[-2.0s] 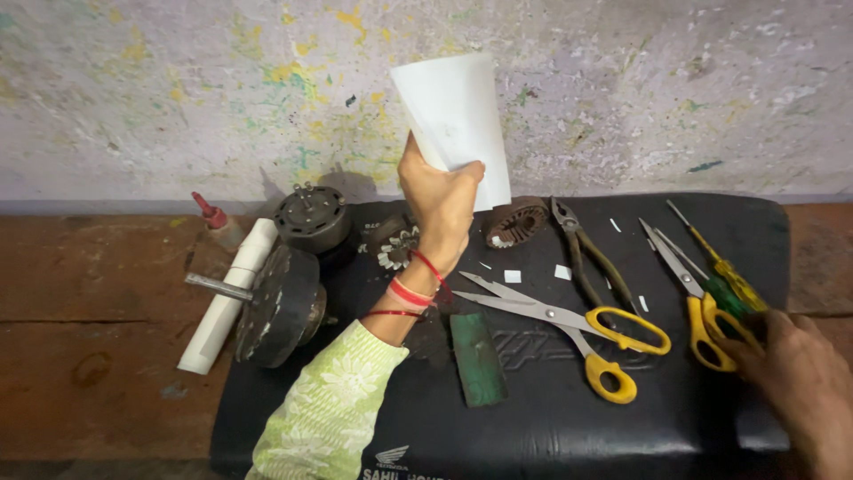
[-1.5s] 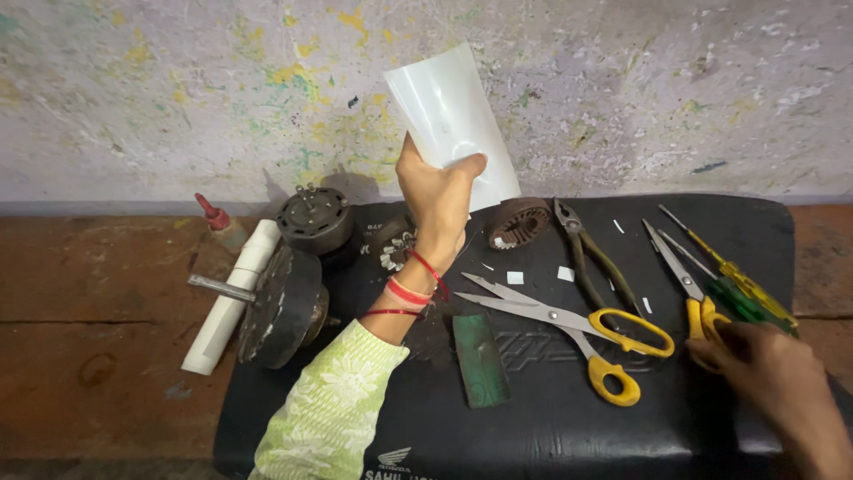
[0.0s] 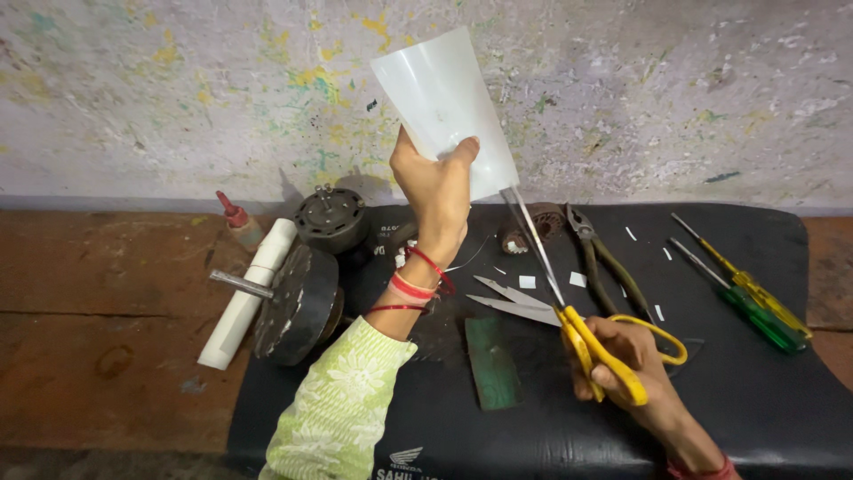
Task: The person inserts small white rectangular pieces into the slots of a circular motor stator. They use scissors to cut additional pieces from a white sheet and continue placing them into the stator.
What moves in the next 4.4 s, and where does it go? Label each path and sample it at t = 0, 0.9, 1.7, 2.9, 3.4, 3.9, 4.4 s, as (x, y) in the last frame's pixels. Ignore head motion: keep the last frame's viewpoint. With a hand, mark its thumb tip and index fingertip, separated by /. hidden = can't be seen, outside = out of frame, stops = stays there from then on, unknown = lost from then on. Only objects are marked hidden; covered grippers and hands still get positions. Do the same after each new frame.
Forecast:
white plastic sheet: (446, 113) (488, 131) (492, 135) (494, 135) (496, 137) (472, 122) (461, 122)
scissors with bright yellow handles: (556, 291) (525, 212) (523, 205) (523, 218) (524, 221) (524, 229) (688, 275)
left hand: (474, 139)/(450, 111) (505, 162)/(482, 136) (505, 163)/(489, 144) (506, 161)/(497, 141) (508, 162)/(498, 145) (494, 149)/(480, 122) (483, 146)/(464, 121)
right hand: (594, 375)/(573, 356) (570, 286)/(520, 258) (552, 272)/(505, 256) (539, 305)/(518, 285) (540, 305)/(522, 293) (534, 314)/(529, 289) (695, 352)/(727, 299)

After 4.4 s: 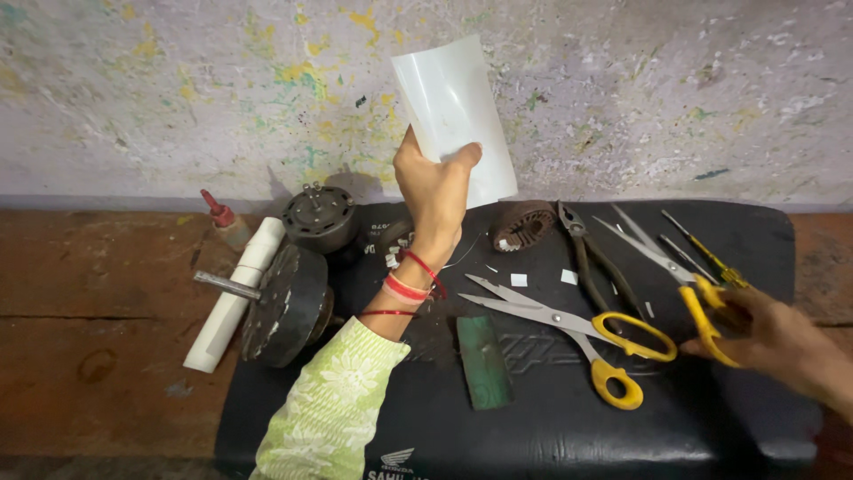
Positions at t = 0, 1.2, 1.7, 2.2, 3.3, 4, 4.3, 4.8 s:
white plastic sheet: (456, 120) (424, 147) (446, 147) (459, 142) (458, 139) (464, 148) stops
large scissors with dull yellow handles: (558, 319) (606, 326) (532, 300) (500, 209) (505, 211) (504, 217) (502, 219) (504, 223)
left hand: (477, 145)/(458, 119) (450, 172)/(430, 145) (464, 175)/(441, 145) (466, 173)/(452, 143) (471, 154)/(465, 148) (479, 165)/(475, 157) (478, 169)/(477, 161) (481, 172)/(478, 160)
right hand: (688, 351)/(720, 297) (637, 420)/(619, 360) (576, 372)/(538, 348) (539, 264)/(490, 263) (532, 292)/(495, 280) (543, 292)/(499, 294) (534, 297)/(499, 291) (510, 299)/(498, 299)

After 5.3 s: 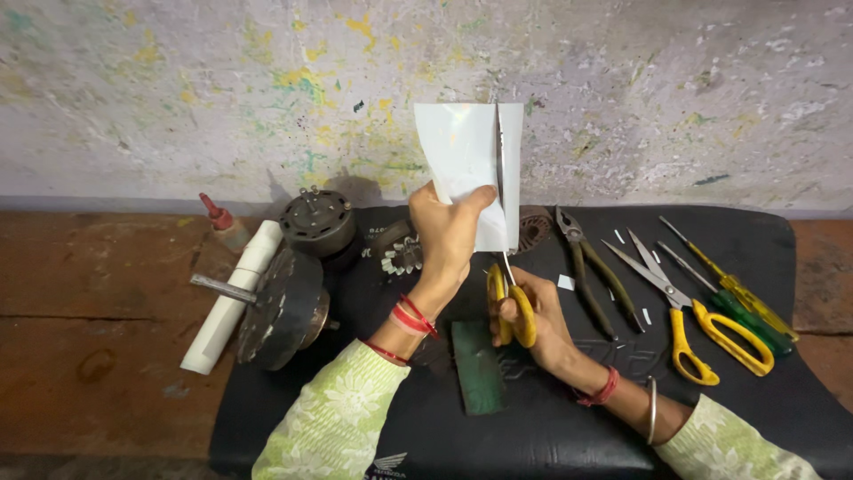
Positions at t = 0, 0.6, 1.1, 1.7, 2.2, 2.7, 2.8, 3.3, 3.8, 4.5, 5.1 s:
white plastic sheet: (473, 171) (486, 186) (494, 196) (503, 225) (482, 262) (479, 265) (478, 266) (485, 277) (490, 284) (488, 281) (494, 295)
large scissors with dull yellow handles: (504, 229) (516, 224) (521, 225) (530, 244) (511, 272) (508, 269) (507, 269) (517, 272) (523, 271) (515, 270) (516, 282)
left hand: (489, 189)/(484, 177) (499, 208)/(500, 197) (508, 218)/(506, 205) (509, 253)/(511, 240) (495, 284)/(498, 270) (494, 287)/(494, 272) (494, 287)/(494, 274) (503, 298)/(505, 288) (505, 307)/(507, 297) (485, 265)/(483, 227) (498, 229)/(496, 224)
right hand: (501, 304)/(494, 298) (510, 306)/(494, 295) (512, 304)/(499, 289) (529, 325)/(507, 307) (518, 349)/(497, 328) (506, 342)/(494, 328) (500, 341)/(497, 330) (511, 346)/(497, 330) (524, 352)/(497, 304) (533, 338)/(505, 321) (539, 362)/(500, 336)

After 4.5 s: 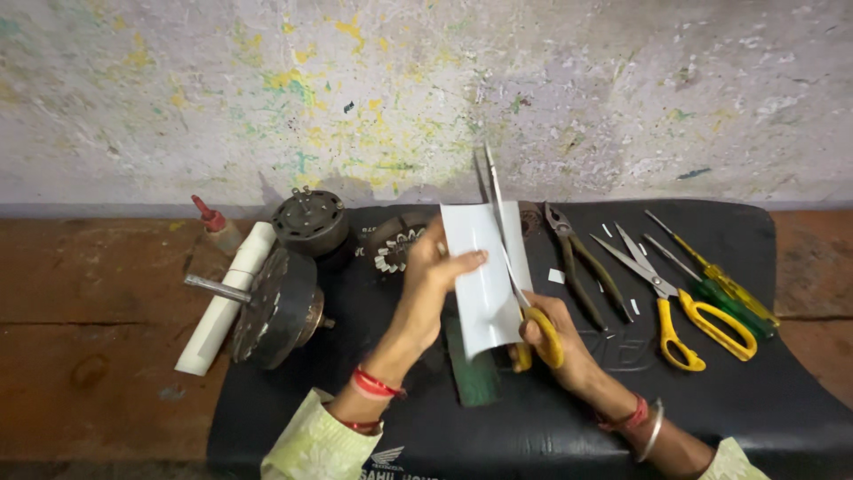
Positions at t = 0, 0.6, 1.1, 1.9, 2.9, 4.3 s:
white plastic sheet: (484, 275) (490, 288) (491, 291) (492, 290) (407, 191) (451, 153)
large scissors with dull yellow handles: (509, 264) (511, 275) (510, 279) (545, 253) (527, 261) (495, 272)
left hand: (480, 259)/(477, 223) (492, 224)/(490, 219) (491, 228)/(492, 222) (485, 239)/(485, 220) (424, 208)/(420, 200) (467, 212)/(466, 201)
right hand: (529, 329)/(501, 314) (535, 352)/(496, 329) (517, 353)/(494, 334) (513, 325)/(516, 302) (523, 349)/(511, 306) (532, 335)/(490, 335)

